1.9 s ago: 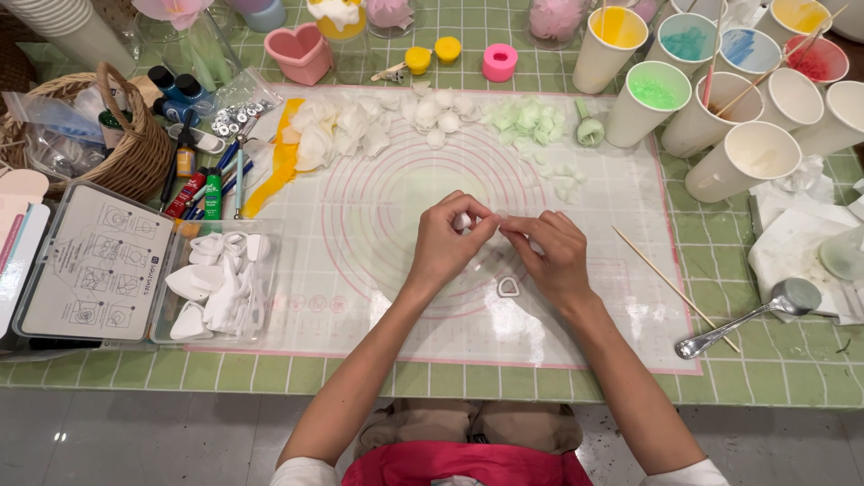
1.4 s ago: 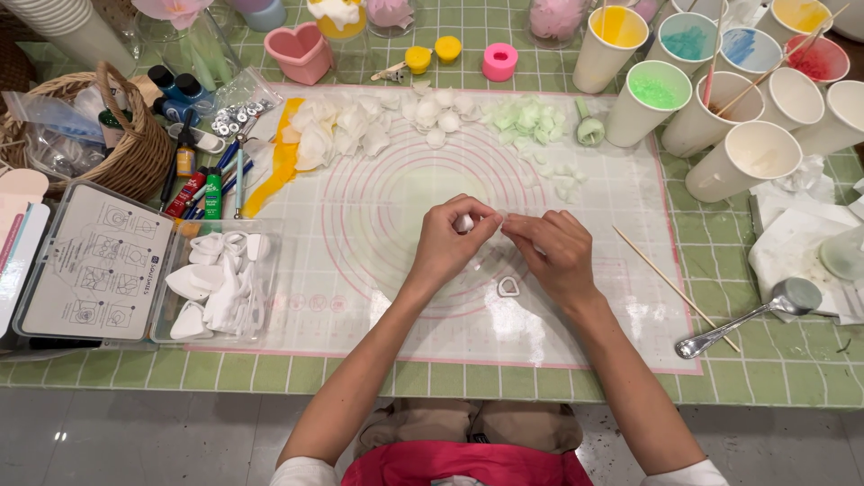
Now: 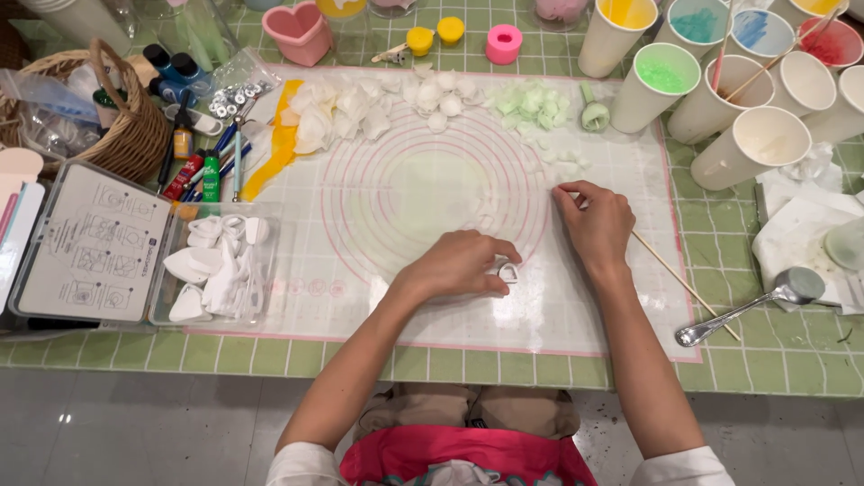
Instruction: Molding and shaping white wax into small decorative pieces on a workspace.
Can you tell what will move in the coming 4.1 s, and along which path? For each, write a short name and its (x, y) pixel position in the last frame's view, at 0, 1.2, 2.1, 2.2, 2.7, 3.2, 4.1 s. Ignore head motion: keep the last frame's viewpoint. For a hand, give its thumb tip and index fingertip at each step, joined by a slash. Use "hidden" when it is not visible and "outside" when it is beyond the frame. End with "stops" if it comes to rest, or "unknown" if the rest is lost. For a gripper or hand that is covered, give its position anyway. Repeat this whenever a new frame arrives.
white petal-shaped ring cutter: (508, 273) (445, 225) (441, 223) (443, 221) hidden hidden (446, 224)
left hand: (503, 292)/(513, 264) (443, 239)/(451, 208) (448, 234)/(443, 213) (446, 233)/(436, 209) (435, 225)/(431, 193) (437, 203)/(439, 191) (450, 234)/(444, 216)
right hand: (558, 191)/(564, 190) (471, 241)/(453, 221) (452, 238)/(448, 221) (451, 238)/(449, 222) (454, 235)/(450, 226) (451, 231)/(456, 227) (465, 252)/(466, 220)

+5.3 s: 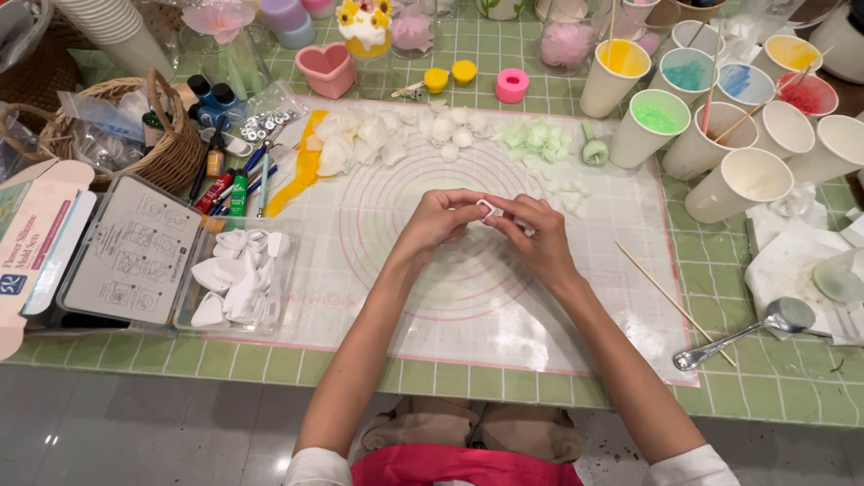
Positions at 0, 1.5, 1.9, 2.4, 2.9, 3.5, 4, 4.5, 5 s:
white petal-shaped ring cutter: (487, 209) (529, 288) stops
white petal mold half: hidden hidden hidden hidden (514, 238) (503, 235) (502, 231) (503, 216) (503, 214)
small pale wax petal: hidden (536, 203) (508, 213) (498, 212) hidden hidden hidden hidden hidden
left hand: (483, 210)/(491, 204) (530, 284)/(542, 280) (502, 209)/(502, 212) (489, 208)/(490, 220) (510, 228)/(508, 227) (500, 229)/(492, 227) (502, 223)/(491, 218) (460, 190)/(470, 185) (503, 216)/(496, 207)
right hand: (489, 222)/(487, 198) (540, 205)/(530, 205) (514, 217)/(504, 223) (507, 227)/(508, 210) (523, 216)/(513, 221) (512, 220)/(500, 220) (514, 221)/(497, 216) (523, 211)/(507, 207) (523, 211)/(499, 204)

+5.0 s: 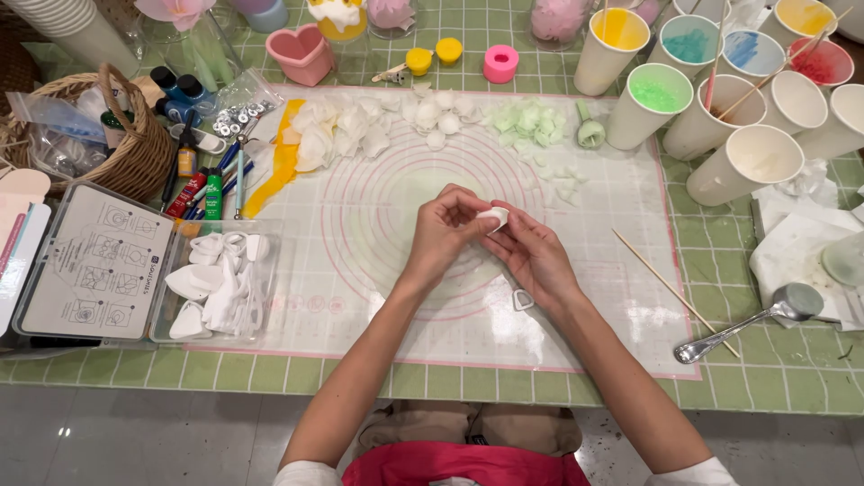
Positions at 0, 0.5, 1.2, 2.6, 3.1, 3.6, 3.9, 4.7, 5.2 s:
white petal mold half: (462, 213) (469, 214) hidden (471, 205) (455, 210) (438, 214) (452, 222) stops
white petal mold half: (495, 217) (493, 220) (506, 224) (501, 217) (530, 220) (527, 239) (530, 240) (535, 243) hidden
left hand: (494, 221)/(487, 211) (502, 229)/(492, 212) (516, 231)/(513, 212) (460, 192)/(473, 183) (452, 230)/(461, 222) (471, 215)/(468, 214) (484, 217)/(481, 218) (482, 217)/(477, 222) (482, 221)/(480, 230)
right hand: (516, 213)/(491, 205) (514, 215)/(485, 208) (519, 223)/(501, 216) (518, 212)/(501, 205) (548, 202)/(530, 206) (493, 228)/(488, 215) (494, 228)/(492, 221) (503, 225)/(504, 213) (502, 232)/(498, 222)

